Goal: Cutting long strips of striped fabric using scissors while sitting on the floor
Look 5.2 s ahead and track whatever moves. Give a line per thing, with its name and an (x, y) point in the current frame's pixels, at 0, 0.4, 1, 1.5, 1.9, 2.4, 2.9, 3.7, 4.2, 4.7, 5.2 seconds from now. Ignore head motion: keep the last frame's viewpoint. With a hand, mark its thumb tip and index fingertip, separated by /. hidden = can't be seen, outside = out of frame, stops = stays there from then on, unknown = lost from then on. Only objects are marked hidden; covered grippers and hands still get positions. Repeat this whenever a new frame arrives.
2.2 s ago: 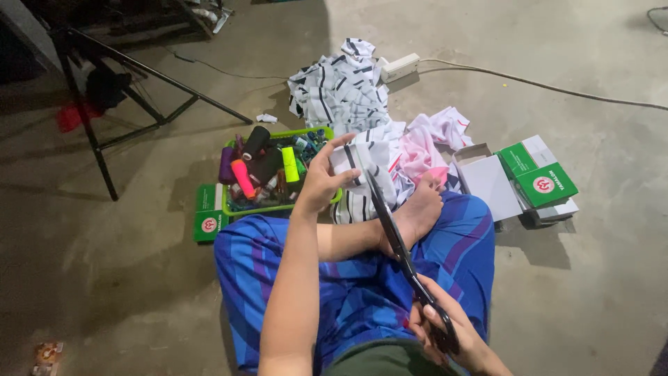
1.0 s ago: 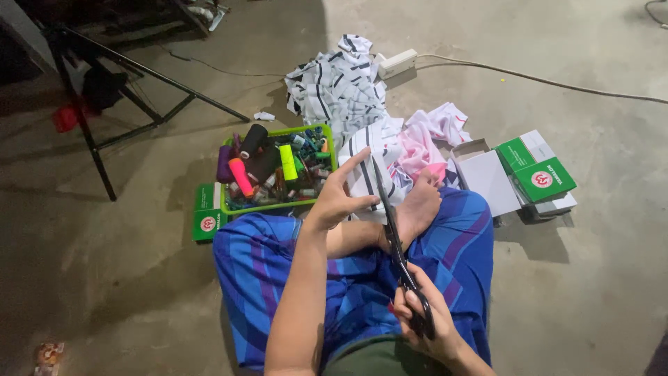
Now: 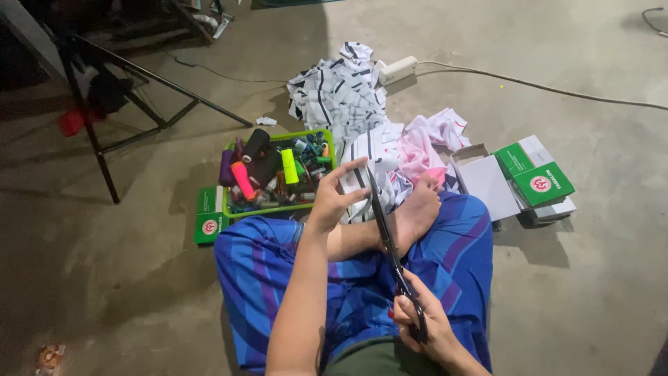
left hand: (370, 191)/(366, 161) (369, 199)/(363, 156) (365, 193)/(362, 158) (374, 209)/(366, 155) (375, 210)/(368, 158) (364, 180)/(360, 160) (373, 209)/(366, 159) (371, 193)/(369, 162) (364, 185)/(363, 164) (375, 210)/(365, 157) (377, 209)/(369, 163)

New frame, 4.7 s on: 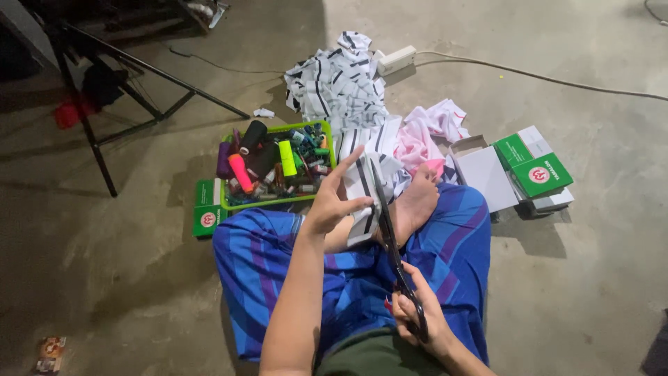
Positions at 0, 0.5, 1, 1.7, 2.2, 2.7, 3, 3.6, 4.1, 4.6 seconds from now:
large black scissors: (392, 249) (392, 249) (390, 249) (392, 249) (391, 250) (393, 248) (392, 249) (403, 238) (406, 248) (397, 244)
white fabric with black stripes: (371, 180) (370, 178) (370, 171) (370, 176) (370, 171) (369, 185) (369, 178) (362, 168) (366, 187) (359, 195)
left hand: (372, 202)/(363, 149) (375, 201)/(367, 155) (371, 195)/(364, 147) (377, 202)/(364, 151) (369, 186)/(364, 150) (378, 206)/(365, 151) (378, 207)/(366, 153) (348, 156)/(346, 148) (353, 232)/(362, 219) (368, 235)/(377, 224)
right hand: (402, 298)/(393, 265) (394, 297)/(394, 265) (401, 301)/(394, 265) (395, 297)/(394, 266) (396, 296)/(394, 267) (401, 299)/(394, 264) (391, 296)/(395, 263) (409, 279)/(412, 246) (398, 296)/(402, 269) (393, 292)/(368, 268)

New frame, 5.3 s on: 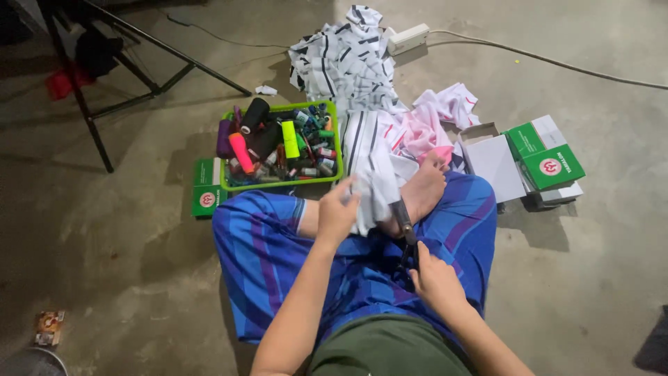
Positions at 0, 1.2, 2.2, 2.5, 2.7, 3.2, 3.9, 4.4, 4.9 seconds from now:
large black scissors: (408, 234) (426, 227) (404, 244) (403, 245) (403, 234) (398, 232) (391, 242) (448, 195) (430, 176)
white fabric with black stripes: (369, 175) (376, 167) (369, 157) (373, 159) (373, 164) (377, 158) (373, 163) (394, 185) (383, 205)
left hand: (357, 194)/(357, 177) (371, 170)/(376, 150) (369, 154)/(366, 113) (372, 162)/(372, 116) (379, 184)/(379, 143) (353, 303)/(337, 213) (359, 147)/(364, 156) (384, 204)/(384, 181) (373, 194)/(357, 155)
right hand: (412, 273)/(421, 244) (412, 257)/(419, 240) (425, 293)/(407, 247) (428, 293)/(404, 249) (424, 281)/(406, 242) (415, 274)/(402, 237) (408, 286)/(395, 249) (401, 233)/(442, 201) (404, 202)/(430, 164)

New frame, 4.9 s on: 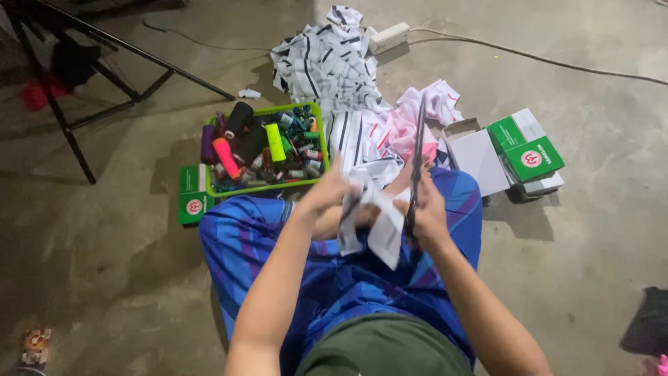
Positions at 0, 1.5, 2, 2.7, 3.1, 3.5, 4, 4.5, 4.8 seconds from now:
large black scissors: (416, 172) (392, 236) stops
white fabric with black stripes: (372, 204) (359, 170) (363, 168) (363, 174) (363, 167) (364, 176) stops
left hand: (362, 193)/(344, 155) (358, 169)/(351, 125) (374, 190)/(365, 130) (364, 165)/(367, 132) (368, 182)/(361, 125) (370, 189)/(362, 128) (360, 162)/(363, 133) (372, 192)/(362, 128) (376, 194)/(364, 130)
right hand: (392, 199)/(416, 160) (412, 280)/(393, 248) (395, 285)/(389, 246) (387, 284)/(389, 249) (393, 291)/(389, 250) stops

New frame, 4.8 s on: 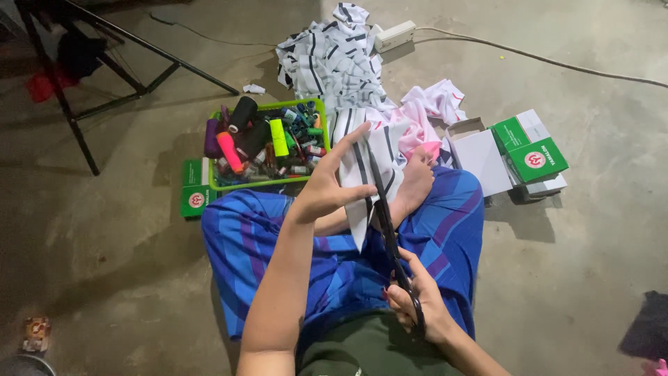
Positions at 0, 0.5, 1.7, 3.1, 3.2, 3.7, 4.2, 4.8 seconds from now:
left hand: (379, 190)/(369, 126) (352, 151)/(355, 132) (369, 178)/(365, 131) (372, 198)/(356, 124) (372, 199)/(357, 125) (347, 158)/(345, 140) (366, 187)/(354, 130) (372, 190)/(361, 132)

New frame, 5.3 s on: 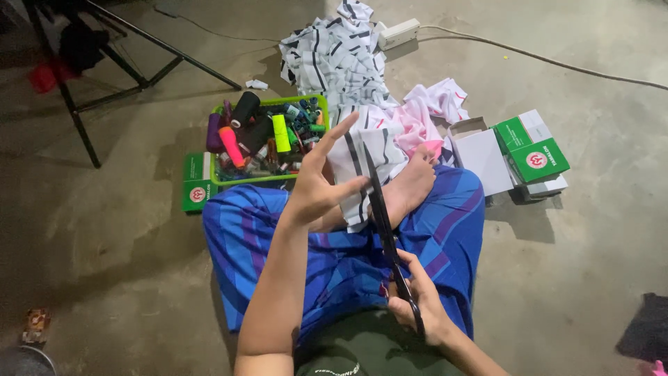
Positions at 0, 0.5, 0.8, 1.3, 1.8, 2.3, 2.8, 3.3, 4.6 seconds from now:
left hand: (369, 180)/(356, 117) (379, 195)/(365, 124) (365, 169)/(368, 130) (372, 192)/(361, 121) (376, 199)/(367, 125) (357, 170)/(348, 130) (370, 194)/(359, 127) (368, 189)/(365, 131) (337, 158)/(337, 147)

